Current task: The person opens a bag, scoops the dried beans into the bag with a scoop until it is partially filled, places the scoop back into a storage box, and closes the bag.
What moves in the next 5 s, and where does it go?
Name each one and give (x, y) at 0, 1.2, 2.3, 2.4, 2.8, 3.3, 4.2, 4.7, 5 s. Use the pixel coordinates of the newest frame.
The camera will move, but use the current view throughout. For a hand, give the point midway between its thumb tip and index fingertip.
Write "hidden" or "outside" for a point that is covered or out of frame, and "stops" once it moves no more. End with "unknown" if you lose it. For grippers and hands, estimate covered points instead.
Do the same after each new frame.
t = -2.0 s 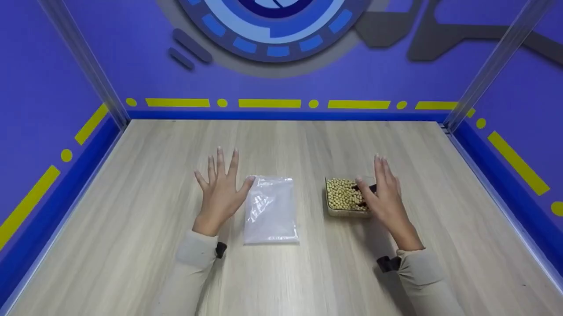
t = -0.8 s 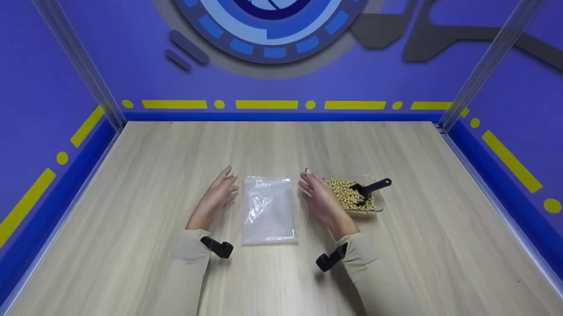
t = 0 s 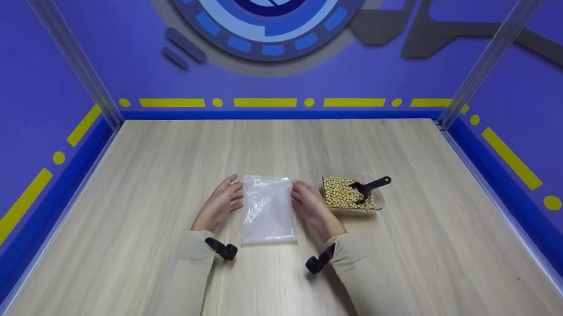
left hand: (242, 183) (253, 175) (278, 173) (280, 173) (284, 173) (288, 178) (298, 190) stops
right hand: (297, 186) (289, 193) (307, 186) (307, 188) (308, 195) stops

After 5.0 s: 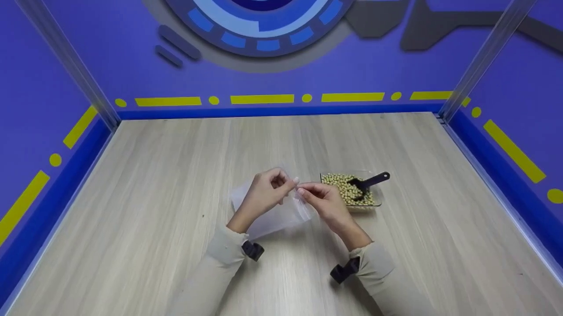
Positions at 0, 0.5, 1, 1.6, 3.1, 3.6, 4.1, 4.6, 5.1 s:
clear plastic zip bag: (274, 208) (273, 206) (268, 197) (269, 197) (275, 207) (276, 210) (277, 211) (276, 209) (278, 206)
left hand: (297, 188) (296, 190) (296, 192) (296, 195) (292, 199) (291, 200) (289, 204) (286, 205) (283, 204)
right hand: (301, 193) (301, 192) (300, 194) (300, 197) (304, 195) (307, 193) (310, 191) (313, 189) (315, 188)

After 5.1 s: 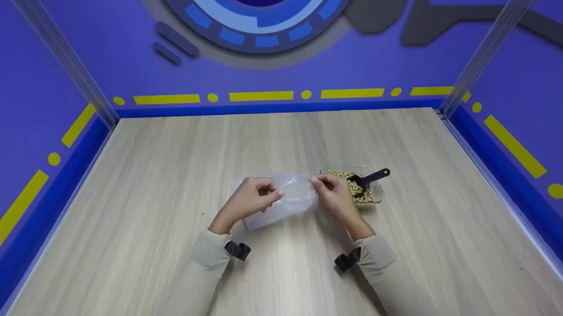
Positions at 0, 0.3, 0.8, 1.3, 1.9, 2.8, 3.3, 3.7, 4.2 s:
left hand: (283, 201) (285, 196) (284, 180) (288, 180) (294, 194) (293, 193) (290, 192) stops
right hand: (314, 185) (314, 185) (312, 187) (308, 190) (307, 190) (311, 188) (325, 178) (348, 171) (367, 177)

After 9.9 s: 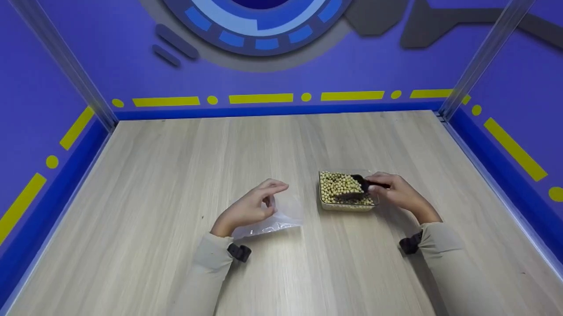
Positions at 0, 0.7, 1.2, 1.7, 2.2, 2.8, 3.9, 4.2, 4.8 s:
black plastic scoop: (355, 185) (354, 183) (354, 179) (346, 180) (335, 183) (322, 189) (313, 195) stops
right hand: (368, 187) (370, 185) (370, 182) (361, 183) (350, 185) (337, 190) (328, 194) stops

